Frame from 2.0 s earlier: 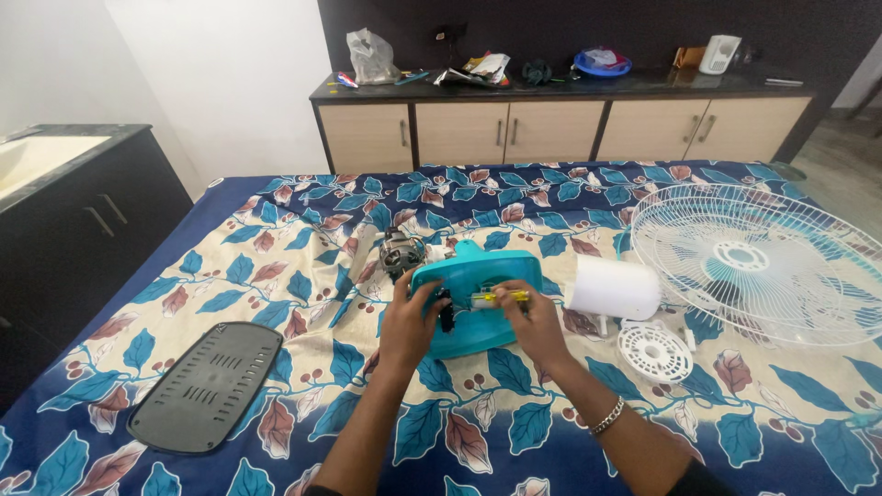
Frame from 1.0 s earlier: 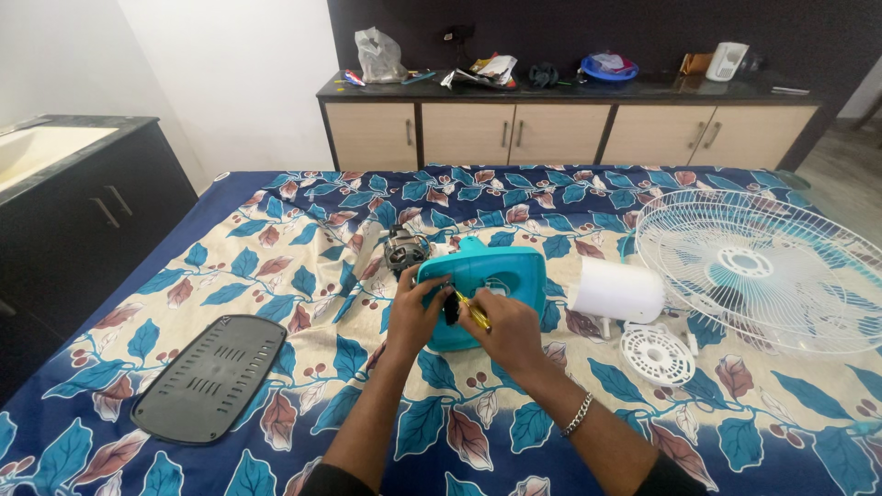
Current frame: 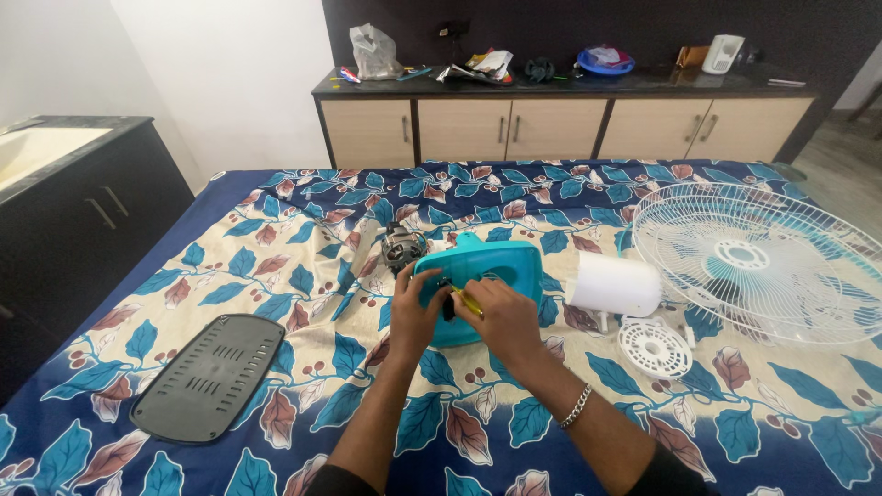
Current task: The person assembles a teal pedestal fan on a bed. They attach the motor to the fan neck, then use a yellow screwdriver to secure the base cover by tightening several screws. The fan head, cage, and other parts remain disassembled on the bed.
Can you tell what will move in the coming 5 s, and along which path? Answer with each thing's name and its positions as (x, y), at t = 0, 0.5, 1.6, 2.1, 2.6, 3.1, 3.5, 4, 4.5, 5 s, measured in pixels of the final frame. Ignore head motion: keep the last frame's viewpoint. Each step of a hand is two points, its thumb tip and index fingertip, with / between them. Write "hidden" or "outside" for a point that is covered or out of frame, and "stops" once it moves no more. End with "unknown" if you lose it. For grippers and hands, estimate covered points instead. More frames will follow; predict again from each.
yellow screwdriver: (467, 303) (458, 296) (450, 295) (455, 301) (447, 297) (445, 302) (442, 301) (445, 308) stops
right hand: (453, 299)/(470, 300) (457, 304)/(460, 296) (447, 326)/(453, 312) (450, 338)/(436, 314) (457, 328)/(440, 321) (452, 333)/(434, 326) (449, 333)/(432, 323) (444, 339)/(429, 326) (447, 335)/(431, 326) (448, 340)/(437, 326)

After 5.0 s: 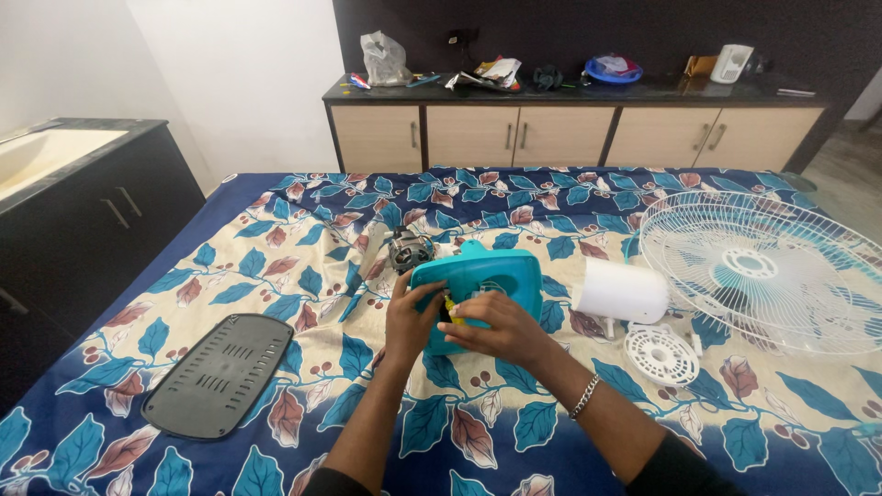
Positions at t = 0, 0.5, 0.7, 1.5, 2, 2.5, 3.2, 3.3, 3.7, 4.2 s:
right hand: (454, 342)/(443, 328) (453, 333)/(443, 315) (455, 329)/(439, 315) (456, 320)/(453, 307) (454, 331)/(440, 319) (451, 334)/(437, 324) (454, 335)/(438, 328) (456, 331)/(437, 324) (456, 334)/(437, 327) (451, 340)/(435, 328)

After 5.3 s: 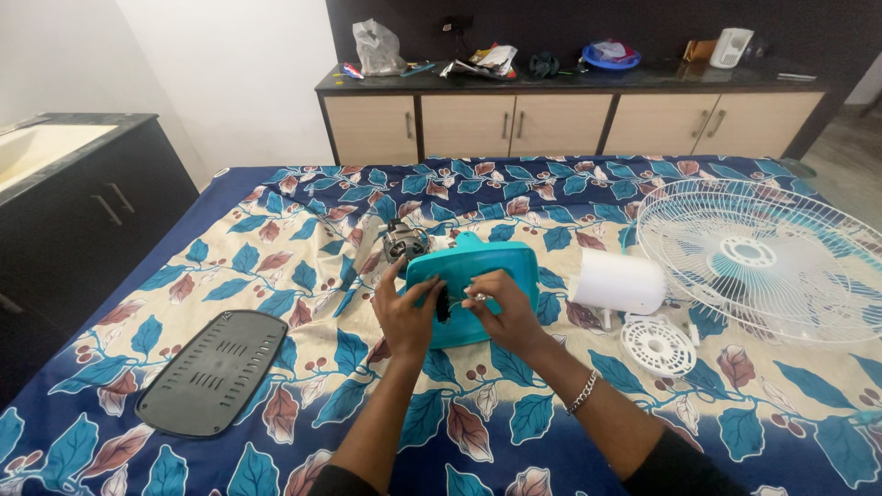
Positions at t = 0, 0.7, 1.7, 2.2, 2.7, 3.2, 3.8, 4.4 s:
yellow screwdriver: (473, 298) (467, 290) (371, 332) (390, 330) (481, 296) (519, 301) (507, 316) (499, 313)
left hand: (441, 287)/(434, 281) (445, 286)/(432, 289) (277, 338)/(271, 333) (284, 330)/(279, 327) (331, 281)/(323, 278) (480, 301)/(480, 284) stops
right hand: (464, 305)/(470, 291) (454, 292)/(459, 279) (360, 339)/(360, 329) (382, 337)/(380, 326) (477, 274)/(471, 278) (510, 305)/(523, 294) (496, 315)/(512, 314) (489, 316)/(502, 310)

